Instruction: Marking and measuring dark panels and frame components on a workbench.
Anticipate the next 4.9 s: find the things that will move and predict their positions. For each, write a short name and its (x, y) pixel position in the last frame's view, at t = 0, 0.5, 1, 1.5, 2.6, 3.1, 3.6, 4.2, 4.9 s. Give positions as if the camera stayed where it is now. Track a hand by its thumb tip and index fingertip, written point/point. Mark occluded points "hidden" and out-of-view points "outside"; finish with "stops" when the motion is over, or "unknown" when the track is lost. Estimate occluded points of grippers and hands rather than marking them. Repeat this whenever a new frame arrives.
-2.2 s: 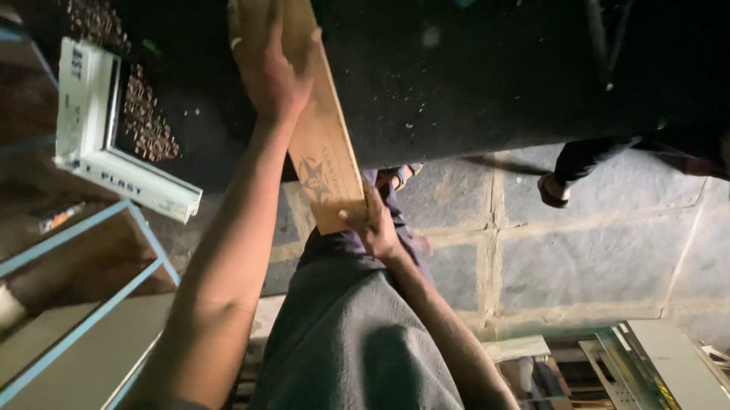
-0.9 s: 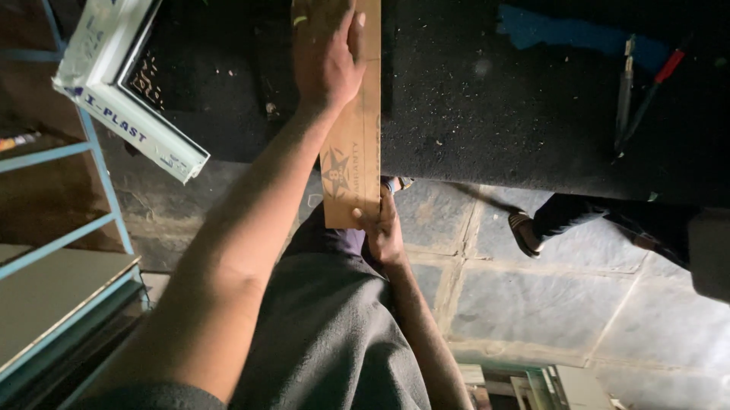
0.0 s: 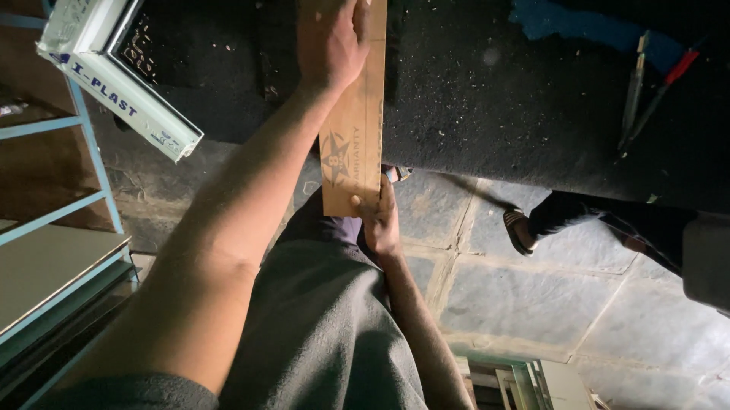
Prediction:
long wooden plank: (352, 93) (354, 97) (349, 95) (349, 86) (365, 69) (359, 74) (358, 81) (360, 84) (355, 70)
pen-shaped glass cutter: (633, 91) (633, 91) (633, 91) (633, 91) (516, 115) (429, 146) (395, 162) (397, 156) (418, 38)
left hand: (369, 1)/outside (368, 6)/(354, 3) unknown
right hand: (355, 198)/(365, 174) (355, 196)/(367, 171) (354, 198)/(364, 173) (394, 196)/(400, 180) (499, 105)/(504, 83) (413, 125)/(417, 123) (390, 151)/(398, 139) (392, 136)/(398, 141) (405, 21)/(412, 21)

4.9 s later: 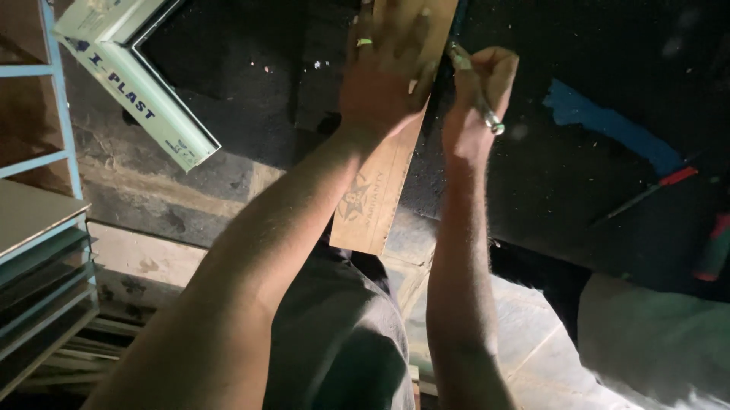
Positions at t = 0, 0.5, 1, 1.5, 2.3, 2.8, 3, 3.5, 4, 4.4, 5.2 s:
long wooden plank: (397, 100) (397, 100) (395, 104) (393, 111) (390, 126) (390, 126) (385, 119) (414, 27) outside outside outside
pen-shaped glass cutter: (477, 89) (477, 83) (468, 80) (474, 85) (439, 173) (508, 236) (546, 234) (552, 196) (547, 185) (522, 288) (436, 273)
dark glass panel: (359, 71) (359, 71) (359, 71) (359, 71) (359, 71) (359, 71) (359, 71) (359, 71) (359, 71) (389, 1) (359, 132)
left hand: (430, 65)/(423, 13) (427, 72)/(421, 15) (428, 70)/(422, 17) (422, 77)/(423, 17) (419, 76)/(416, 35) (427, 75)/(419, 63) (421, 75)/(415, 23) (403, 201)/(357, 134) (261, 98)/(210, 22) (399, 88)/outside (345, 248)/(432, 197)
right hand: (464, 64)/(472, 67) (466, 59)/(469, 63) (470, 60)/(469, 59) (468, 64)/(465, 72) (439, 149)/(439, 149) (519, 217)/(512, 205) (566, 221)/(549, 209) (529, 206)/(535, 176) (517, 178)/(527, 161) (511, 285)/(524, 272) (444, 274)/(436, 265)

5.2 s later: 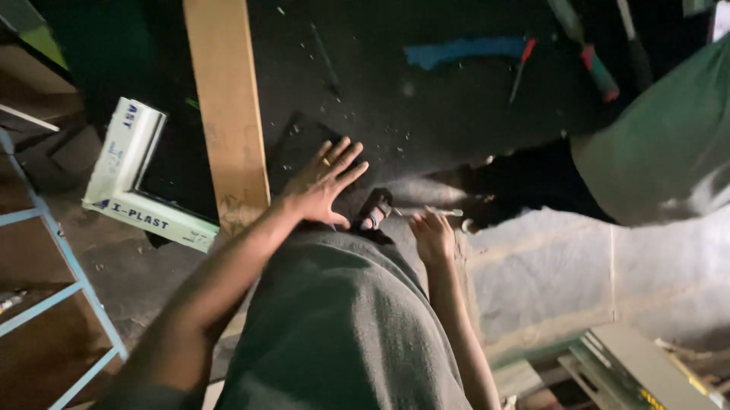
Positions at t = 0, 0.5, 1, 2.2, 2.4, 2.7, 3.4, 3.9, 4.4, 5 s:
pen-shaped glass cutter: (428, 212) (410, 197) (413, 196) (424, 204) (419, 210) (404, 204) (396, 200) (398, 194) (396, 180) (396, 180)
dark glass panel: (314, 165) (326, 145) (332, 159) (329, 155) (331, 152) (325, 138) (327, 146) (327, 144) (329, 148) (335, 150)
left hand: (349, 225)/(365, 158) (371, 195)/(361, 116) (376, 201)/(358, 129) (369, 197)/(359, 127) (373, 185)/(353, 116) (363, 174)/(343, 99) (345, 183)/(349, 108) (351, 178)/(350, 104) (371, 156)/(350, 100) (374, 151)/(352, 96)
right hand: (439, 213)/(431, 212) (412, 194)/(409, 195) (419, 191)/(413, 190) (419, 203)/(425, 191) (408, 207)/(417, 203) (400, 205)/(406, 199) (390, 201)/(400, 198) (386, 193)/(399, 185) (387, 120)/(403, 131) (380, 125)/(402, 131)

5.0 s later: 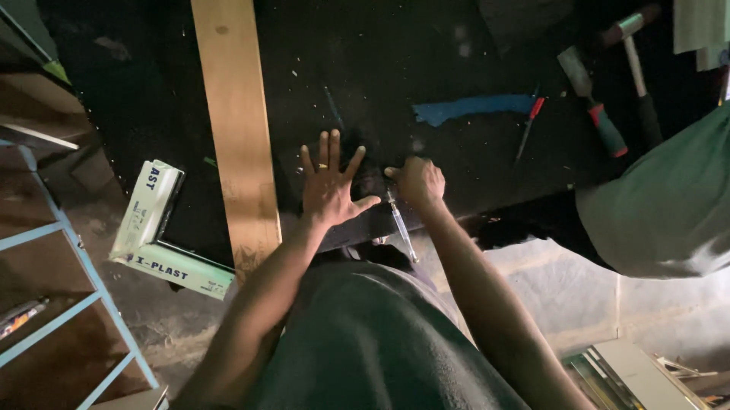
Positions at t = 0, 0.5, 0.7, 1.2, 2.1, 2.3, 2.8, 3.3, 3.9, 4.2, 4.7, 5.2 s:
long wooden plank: (240, 120) (240, 120) (240, 120) (240, 120) (247, 146) (257, 152) (227, 138) (181, 167) (168, 186) stops
pen-shaped glass cutter: (401, 225) (401, 225) (401, 225) (401, 225) (401, 225) (401, 225) (401, 225) (374, 231) (437, 189) stops
white I-PLAST frame corner: (143, 245) (143, 245) (143, 245) (143, 245) (143, 245) (143, 245) (143, 245) (143, 245) (106, 257) (126, 222) (249, 147) (247, 146)
dark glass panel: (340, 182) (342, 177) (343, 177) (338, 172) (320, 158) (320, 158) (320, 158) (320, 158) (320, 158) (329, 172) (340, 171) (355, 188)
narrow dark glass strip: hidden (380, 159) (383, 165) (391, 158) (467, 260) hidden hidden hidden hidden hidden hidden hidden
left hand: (380, 198)/(361, 146) (378, 201)/(359, 148) (375, 202)/(350, 148) (330, 212)/(294, 172) (261, 263)/(223, 252) (256, 274)/(223, 264) (255, 281)/(210, 274) (228, 272)/(174, 272) (179, 282)/(150, 298) (182, 276)/(164, 282) (273, 207)/(244, 202) (272, 204)/(244, 200)
right hand: (386, 171)/(406, 175) (386, 170)/(405, 179) (383, 178)/(404, 176) (398, 171)/(415, 167) (479, 270)/(475, 274) (430, 230)/(434, 224) (410, 214)/(408, 215) (409, 222)/(405, 229) (364, 190)/(374, 169) (297, 192)/(300, 149) (319, 216)/(300, 157) (360, 232)/(363, 170)

